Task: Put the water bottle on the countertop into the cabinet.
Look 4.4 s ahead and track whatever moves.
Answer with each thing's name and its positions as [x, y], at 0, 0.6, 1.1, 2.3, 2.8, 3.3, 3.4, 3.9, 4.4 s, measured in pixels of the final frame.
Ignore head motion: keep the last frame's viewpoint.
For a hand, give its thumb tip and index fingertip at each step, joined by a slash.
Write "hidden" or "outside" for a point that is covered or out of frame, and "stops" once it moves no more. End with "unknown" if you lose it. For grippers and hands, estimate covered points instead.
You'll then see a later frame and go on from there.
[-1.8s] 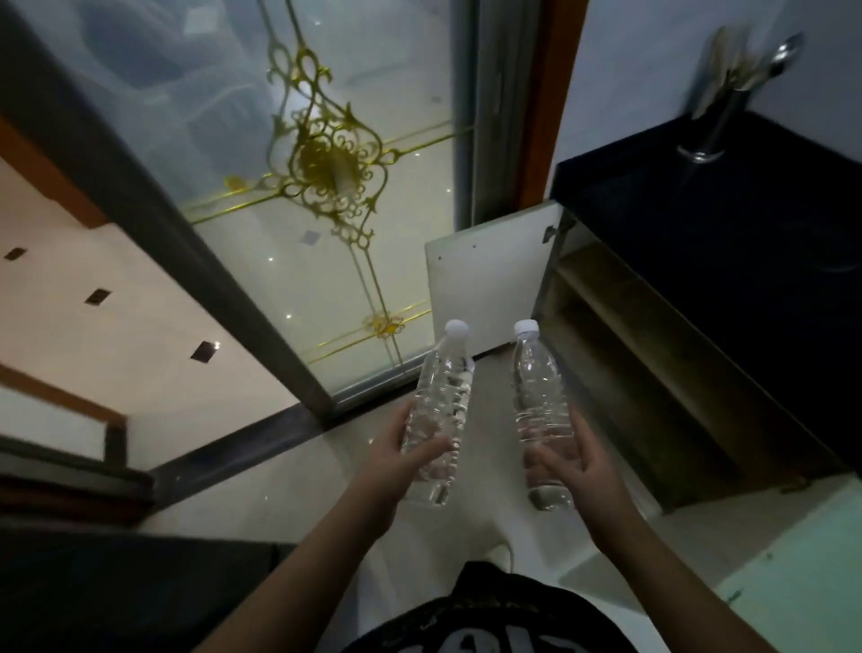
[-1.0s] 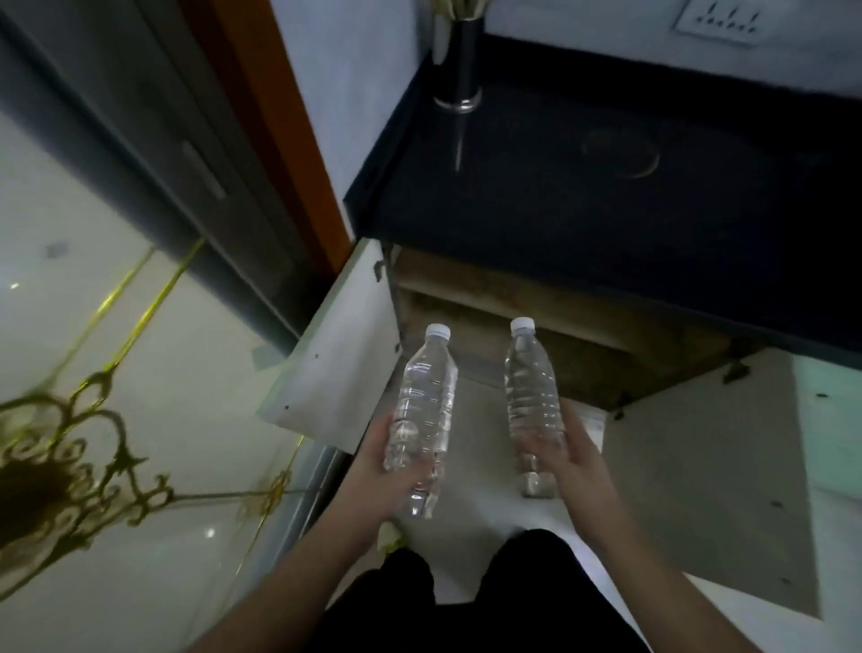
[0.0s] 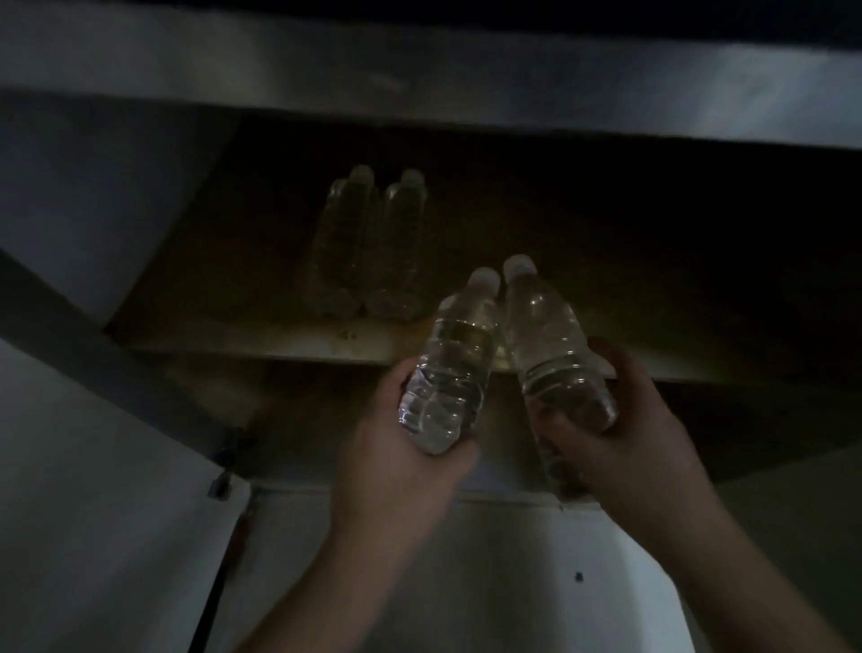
clear water bottle with white cap: [451, 370] [450, 326] [457, 331] [458, 261] [460, 252] hidden hidden hidden hidden
clear water bottle with white cap: [555, 374] [521, 339] [511, 320] [506, 259] [510, 256] hidden hidden hidden hidden
left hand: [479, 441]/[449, 361] [489, 363]/[456, 344] [498, 416]/[464, 299] [444, 311]/[430, 270] [453, 331]/[438, 272] [378, 444]/[376, 361] [340, 633]/[331, 493] unknown
right hand: [534, 408]/[583, 332] [492, 365]/[536, 312] [492, 332]/[505, 295] [498, 308]/[530, 247] [519, 317]/[536, 266] [520, 466]/[527, 423] [516, 574]/[523, 502] unknown

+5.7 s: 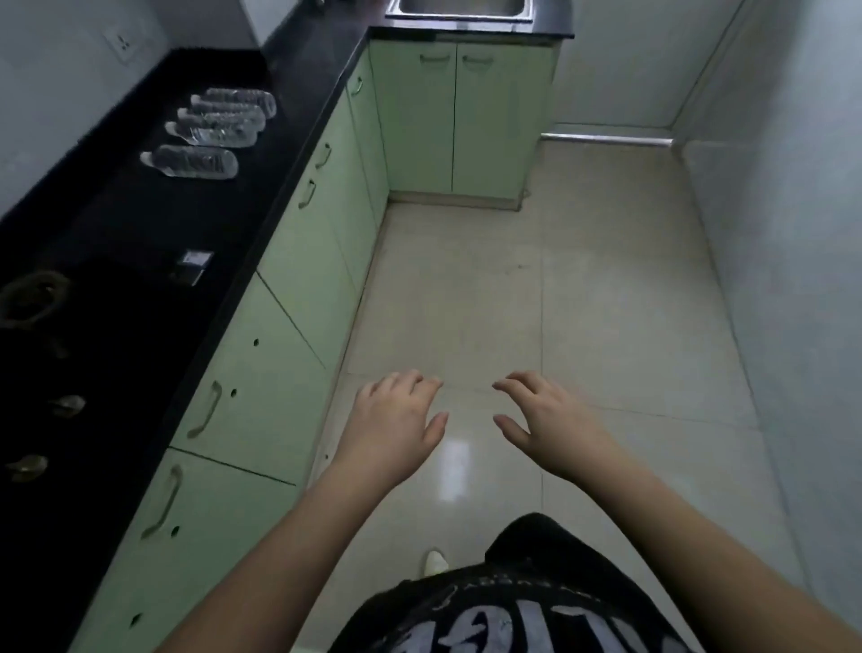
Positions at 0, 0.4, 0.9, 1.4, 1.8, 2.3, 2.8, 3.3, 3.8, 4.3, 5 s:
clear water bottle with white cap: [191, 162] [191, 162] [191, 162] [191, 162] [191, 162] [183, 157] [191, 159] [214, 163] [241, 138] [264, 94] [339, 148]
clear water bottle with white cap: [236, 101] [236, 101] [236, 101] [236, 101] [236, 101] [227, 94] [238, 99] [251, 101] [276, 96] [299, 87] [333, 119]
left hand: [443, 409]/[436, 376] [459, 255]/[451, 239] [375, 164]/[364, 160] [268, 141]/[256, 139] [244, 139]/[225, 133] [210, 153]/[170, 146] [221, 156]/[173, 146] [246, 160]/[194, 153] [258, 129]/[224, 131] [287, 91]/[244, 83] [364, 128]/[326, 148]
right hand: [496, 412]/[494, 379] [517, 255]/[516, 238] [423, 152]/[419, 146] [320, 119]/[315, 115] [280, 97]/[273, 94] [234, 98]/[225, 90] [251, 104]/[233, 90] [267, 111]/[246, 88] [289, 96]/[269, 80] [309, 90]/[286, 67] [353, 118]/[316, 105]

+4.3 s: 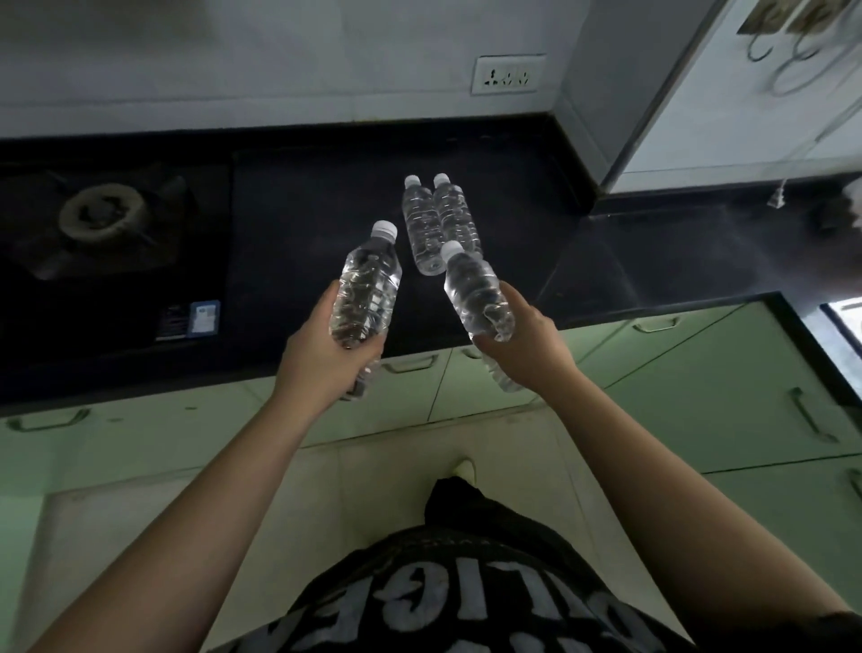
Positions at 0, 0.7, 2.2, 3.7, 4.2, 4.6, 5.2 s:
clear water bottle with white cap: [364, 307] [263, 504] hidden hidden outside outside outside
clear water bottle with white cap: [481, 312] [388, 421] outside outside outside outside outside
left hand: [387, 335]/[355, 274] [310, 540]/[223, 494] unknown
right hand: [476, 334]/[499, 280] [401, 460]/[389, 390] outside outside outside outside outside

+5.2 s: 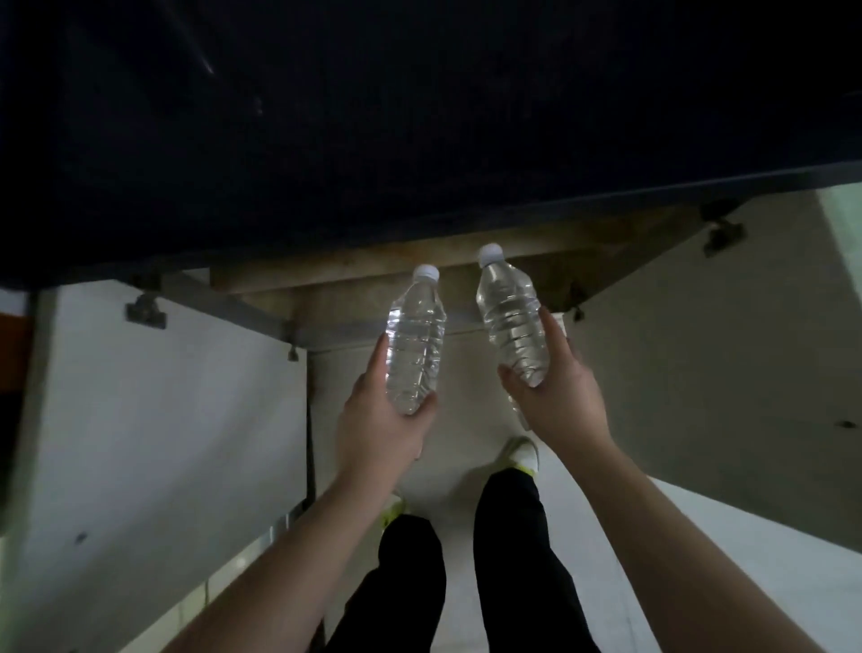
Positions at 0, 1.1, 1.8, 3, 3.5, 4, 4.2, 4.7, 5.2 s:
clear water bottle with white cap: [414, 350] [375, 245] [342, 231] [348, 217] [345, 216] [345, 216] [345, 216] hidden hidden
clear water bottle with white cap: [513, 327] [476, 212] [477, 215] [471, 207] [467, 194] [465, 194] [465, 194] hidden hidden
left hand: [436, 393]/[391, 330] [394, 251]/[375, 227] [361, 228]/[340, 198] [336, 243]/[326, 221] [337, 238]/[325, 215] [340, 246]/[319, 217] [334, 254]/[314, 223] [359, 380]/[353, 371] [432, 550]/[427, 489]
right hand: [502, 369]/[544, 307] [470, 243]/[482, 235] [475, 245]/[488, 231] [464, 249]/[484, 219] [486, 242]/[486, 205] [484, 239]/[482, 206] [468, 255]/[477, 221] [462, 368]/[475, 348] [570, 554]/[558, 483]

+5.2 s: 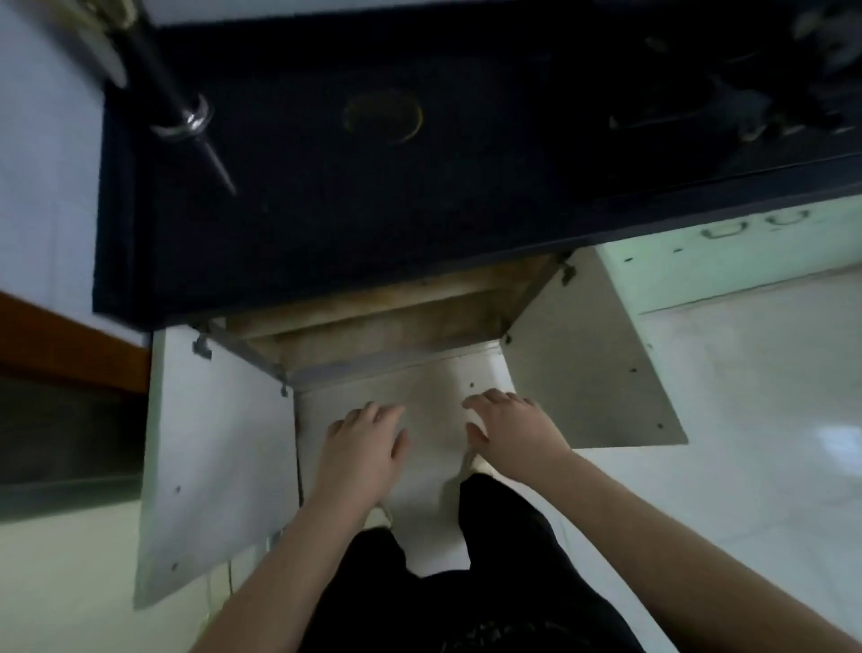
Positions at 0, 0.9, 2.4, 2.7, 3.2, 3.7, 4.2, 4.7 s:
left hand: [404, 431]/[400, 408] outside outside outside outside outside outside outside
right hand: [468, 419]/[465, 397] outside outside outside outside outside outside outside

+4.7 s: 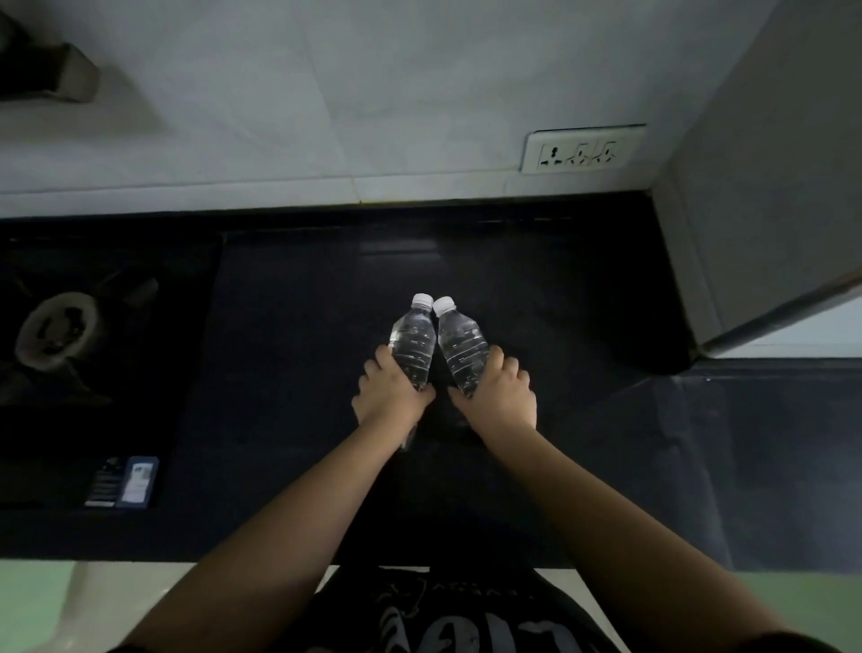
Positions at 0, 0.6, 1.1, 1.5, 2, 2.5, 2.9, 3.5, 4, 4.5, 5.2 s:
clear water bottle with white cap: [411, 364] [390, 403] [249, 472] outside outside outside outside outside outside outside outside
clear water bottle with white cap: [466, 359] [476, 394] [353, 418] [133, 628] outside outside outside outside outside outside outside
left hand: [436, 389]/[386, 350] [413, 417]/[396, 394] [247, 499]/[279, 461] outside outside outside outside outside outside outside outside
right hand: [452, 388]/[497, 347] [456, 415]/[472, 388] [327, 473]/[343, 414] outside/[105, 642] outside outside outside outside outside outside outside

